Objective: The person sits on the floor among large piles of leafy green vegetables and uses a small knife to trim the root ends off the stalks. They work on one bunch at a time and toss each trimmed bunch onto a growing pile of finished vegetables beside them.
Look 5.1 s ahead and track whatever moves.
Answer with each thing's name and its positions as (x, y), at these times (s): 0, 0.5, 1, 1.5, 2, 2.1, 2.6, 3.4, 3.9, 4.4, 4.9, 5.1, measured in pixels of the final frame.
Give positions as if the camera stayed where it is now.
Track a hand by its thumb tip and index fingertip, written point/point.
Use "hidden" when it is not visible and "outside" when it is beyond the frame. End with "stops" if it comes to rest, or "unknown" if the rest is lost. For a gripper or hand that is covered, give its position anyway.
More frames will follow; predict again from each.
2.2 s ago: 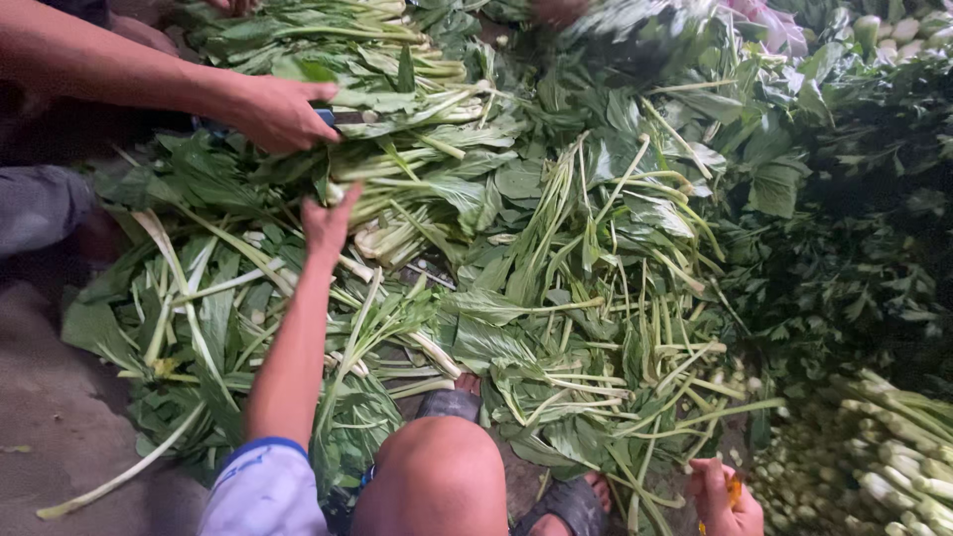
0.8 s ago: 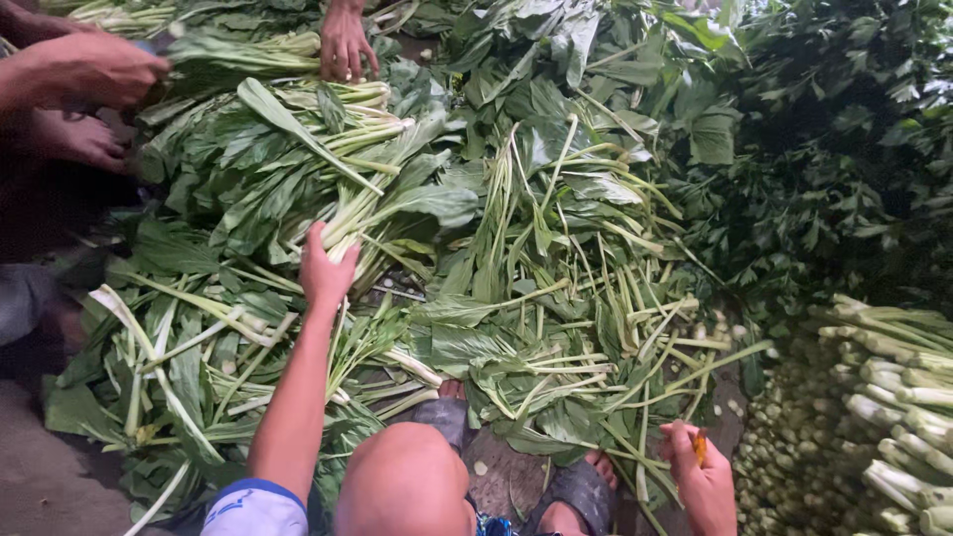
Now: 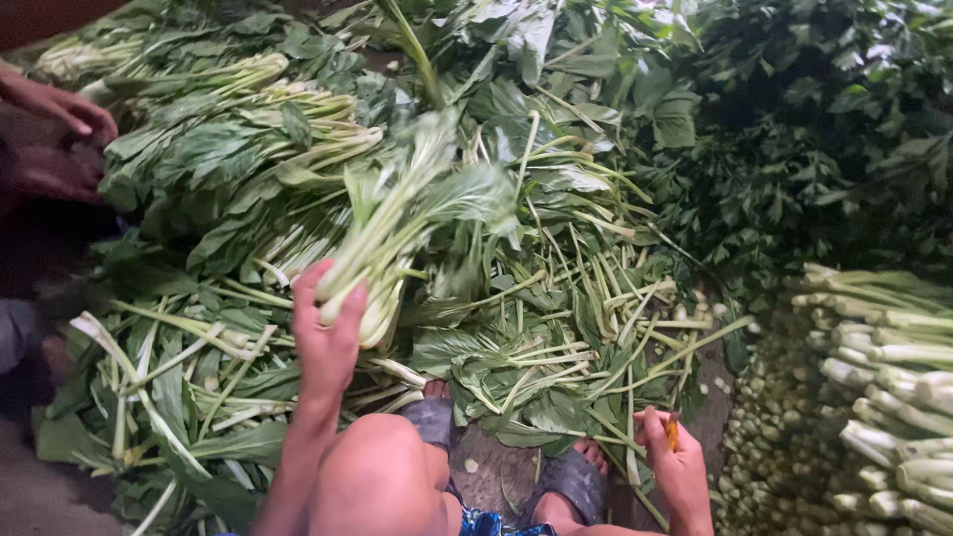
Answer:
small knife with orange handle: (673, 432) (659, 442) (651, 447) (662, 418) (587, 396) (577, 394) (551, 397) (596, 395) (893, 494) (826, 470) (761, 438) (727, 432)
leafy green stalk with white base: (395, 216) (441, 162) (436, 246) (482, 327) (512, 389) (510, 390) (515, 396) (528, 386) (712, 430) (689, 438) (656, 432) (650, 432)
leafy green stalk with white base: hidden hidden (500, 231) (500, 231) (500, 231) (500, 231) (500, 231) (500, 231) (500, 231) (481, 244) (462, 249) (480, 238)
left hand: (360, 289)/(334, 261) (401, 274)/(361, 244) (426, 315)/(419, 310) (469, 327)/(469, 291) (537, 392)/(535, 368) (539, 394)/(542, 380) (541, 403)/(546, 400) (549, 354)/(562, 328) (510, 340)/(520, 340) (456, 331)/(442, 335) (430, 322)/(434, 323) (411, 328)/(404, 296)
right hand: (653, 417)/(638, 420) (640, 427)/(626, 429) (633, 434)/(619, 432) (638, 410)/(624, 415) (594, 397)/(598, 413) (589, 398)/(592, 404) (568, 391)/(581, 402) (544, 394)/(576, 377) (835, 454)/(822, 434) (723, 422)/(751, 437) (669, 417)/(702, 418) (659, 411)/(683, 412)

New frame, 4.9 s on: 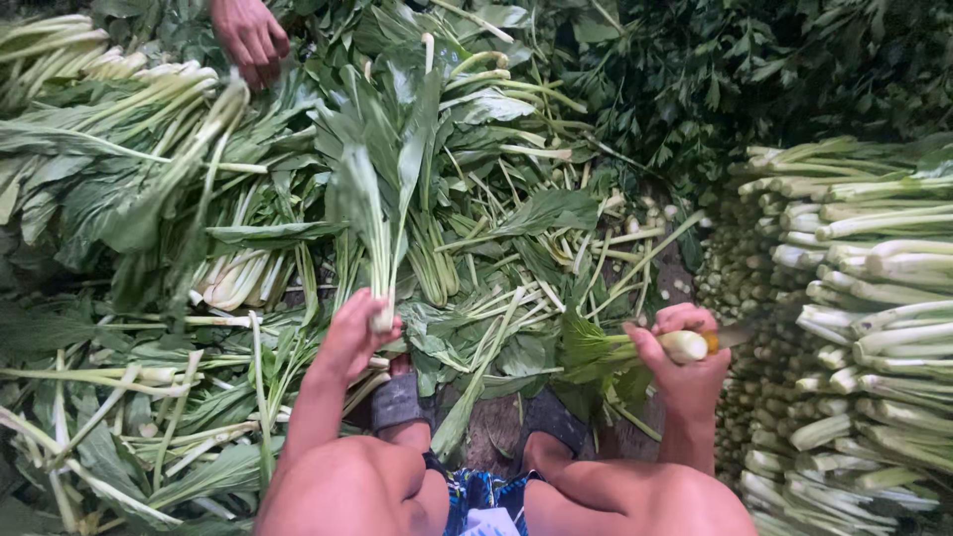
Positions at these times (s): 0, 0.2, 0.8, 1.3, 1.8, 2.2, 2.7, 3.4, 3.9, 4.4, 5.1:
small knife with orange handle: (724, 338) (691, 339) (568, 339) (523, 340) (529, 341) (572, 327) (552, 313) (541, 315) (800, 341) (770, 353) (647, 341)
leafy green stalk with white base: (625, 354) (620, 355) (561, 359) (528, 357) (524, 360) (557, 336) (534, 353) (524, 358) (644, 342) (662, 358) (625, 353)
leafy green stalk with white base: (381, 223) (390, 214) (491, 316) (544, 308) (544, 311) (513, 315) (514, 314) (522, 328) (647, 307) (662, 327) (641, 306)
left hand: (383, 295)/(388, 294) (359, 312)/(342, 279) (480, 323)/(490, 297) (501, 342)/(508, 324) (500, 350)/(510, 334) (488, 343)/(502, 332) (482, 306)/(486, 302) (492, 312)/(496, 306) (329, 265)/(331, 260) (419, 302)/(436, 282) (462, 286)/(456, 256)
right hand: (636, 336)/(666, 331) (626, 332)/(648, 329) (548, 355)/(563, 328) (518, 359)/(528, 330) (518, 358)/(528, 331) (538, 334)/(555, 322) (505, 342)/(515, 321) (497, 345)/(502, 334) (740, 327)/(737, 313) (679, 325)/(707, 318) (591, 330)/(609, 320)

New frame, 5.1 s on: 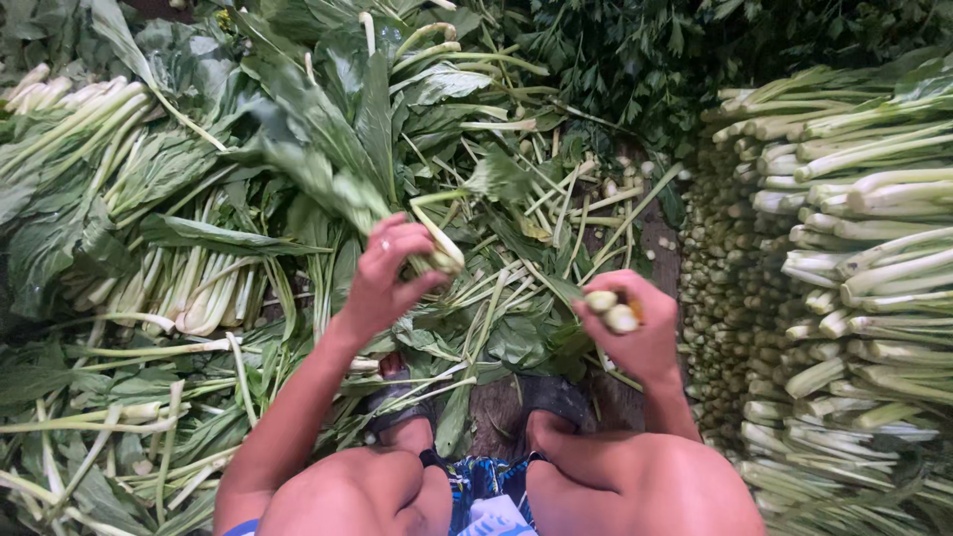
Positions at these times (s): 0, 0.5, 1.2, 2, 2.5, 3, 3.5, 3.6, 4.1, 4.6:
small knife with orange handle: (634, 308) (523, 307) (574, 291) (634, 281) (631, 293) (628, 305) (527, 317) (524, 319) (525, 317) (625, 264)
leafy green stalk with white base: (614, 323) (523, 327) (558, 311) (579, 324) (756, 307) (609, 315) (538, 336) (535, 336) (531, 330) (616, 295)
leafy green stalk with white base: (599, 304) (517, 323) (540, 295) (573, 315) (755, 297) (596, 299) (530, 299) (527, 300) (526, 293) (599, 277)
leafy green stalk with white base: (365, 205) (478, 320) (467, 314) (557, 317) (746, 278) (602, 278) (528, 296) (526, 296) (526, 290) (601, 260)
leafy green stalk with white base: (365, 149) (365, 149) (365, 149) (365, 149) (365, 149) (395, 274) (502, 306) (501, 306) (505, 309) (469, 282)
left hand: (441, 278)/(430, 247) (483, 309)/(479, 284) (456, 294)/(470, 270) (496, 311)/(522, 314) (416, 268)/(430, 249) (489, 308)/(475, 267) (510, 325)/(496, 292) (508, 324)/(497, 293) (506, 330)/(496, 307) (472, 294)/(448, 257)
right hand: (578, 304)/(594, 292) (504, 321)/(516, 295) (525, 312)/(541, 295) (567, 320)/(572, 278) (917, 350)/(947, 315) (583, 302)/(601, 266) (518, 332)/(521, 282) (516, 334)/(519, 285) (507, 328)/(521, 282) (577, 285)/(590, 250)

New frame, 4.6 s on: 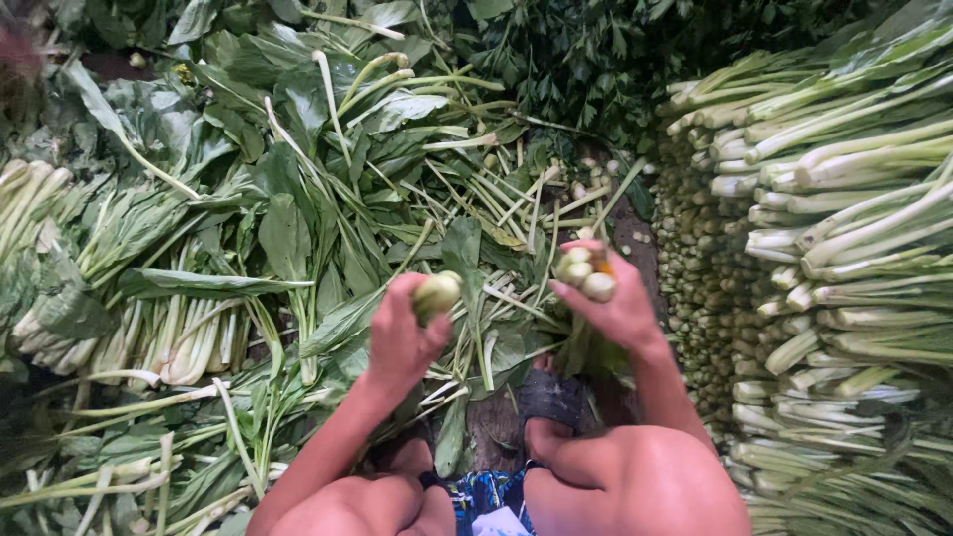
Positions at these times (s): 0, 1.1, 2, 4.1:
small knife with orange handle: (600, 264) (589, 278) (741, 265) hidden
leafy green stalk with white base: (596, 295) (560, 329) (563, 320) outside
leafy green stalk with white base: (576, 278) (548, 313) (564, 314) outside
leafy green stalk with white base: (575, 262) (545, 290) (565, 308) outside
leafy green stalk with white base: (435, 302) (452, 351) (559, 312) outside
left hand: (453, 311)/(427, 278) (420, 302)/(439, 281) (402, 259)/(409, 250) (495, 289)/(506, 266)
right hand: (557, 289)/(565, 253) (530, 310)/(538, 259) (652, 327)/(649, 250) outside

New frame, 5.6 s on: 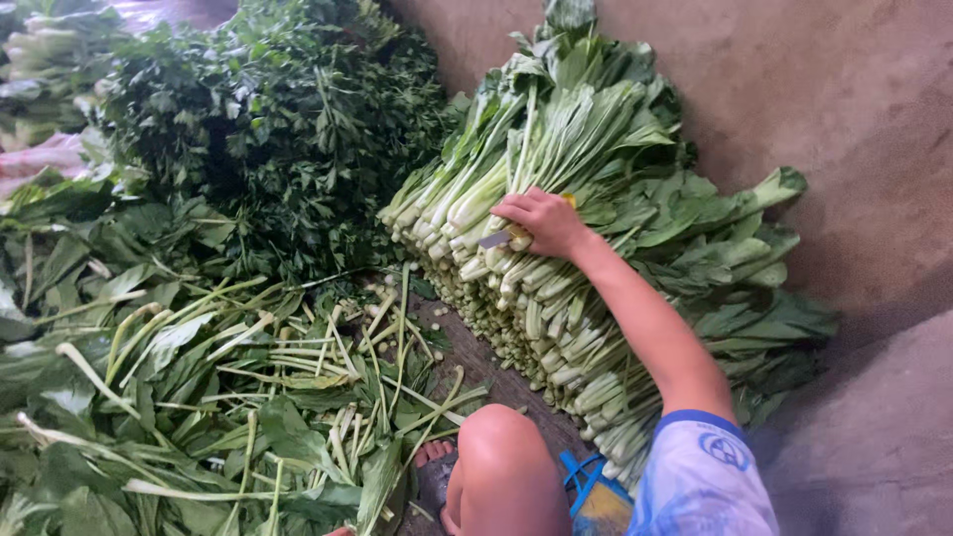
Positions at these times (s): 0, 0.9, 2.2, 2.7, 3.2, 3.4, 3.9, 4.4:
small knife with orange handle: (509, 234) (568, 206) (446, 379) (451, 417) (334, 445) (331, 456) (370, 408) (418, 370)
thin leafy green stalk: hidden hidden outside outside (306, 535) outside outside (386, 427)
left hand: (378, 515)/(362, 519) (383, 487)/(372, 492) outside (224, 516)/(212, 500) (311, 473)/(307, 455) (316, 480)/(315, 462) (316, 480)/(300, 467) (331, 460)/(323, 443)
right hand: (511, 232)/(494, 208) (517, 198)/(531, 180) (421, 375)/(418, 381) (419, 385)/(410, 400) (344, 441)/(357, 435) (340, 454)/(354, 442) (366, 422)/(375, 431) (404, 357)/(396, 344)

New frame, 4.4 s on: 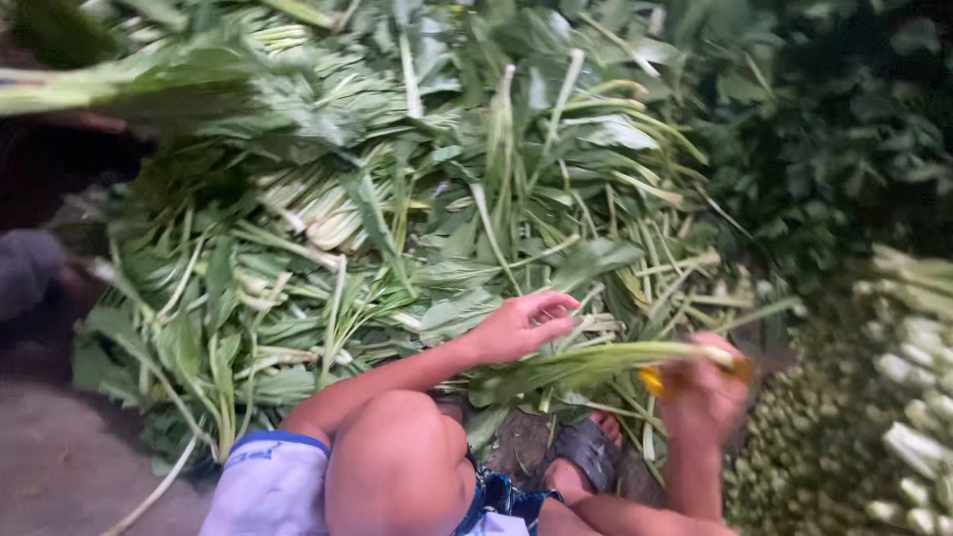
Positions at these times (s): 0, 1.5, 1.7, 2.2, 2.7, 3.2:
small knife with orange handle: (688, 378) (742, 408) (743, 402) (731, 402) (593, 340) (586, 343)
thin leafy green stalk: (610, 362) (641, 384) (641, 387) (647, 391) (589, 366) (582, 372)
leafy greens with thick white base: hidden (405, 204) (399, 216) (516, 255) (560, 307) (559, 319)
left hand: (563, 322)/(572, 304) (385, 215)/(362, 175) (382, 192)/(370, 157) (542, 282)/(521, 224) (587, 347)/(577, 278) (577, 353)/(574, 293)
right hand: (698, 357)/(707, 341) (735, 386)/(732, 376) (729, 383)/(724, 381) (681, 366)/(697, 381) (592, 346)/(612, 332) (590, 349)/(609, 333)

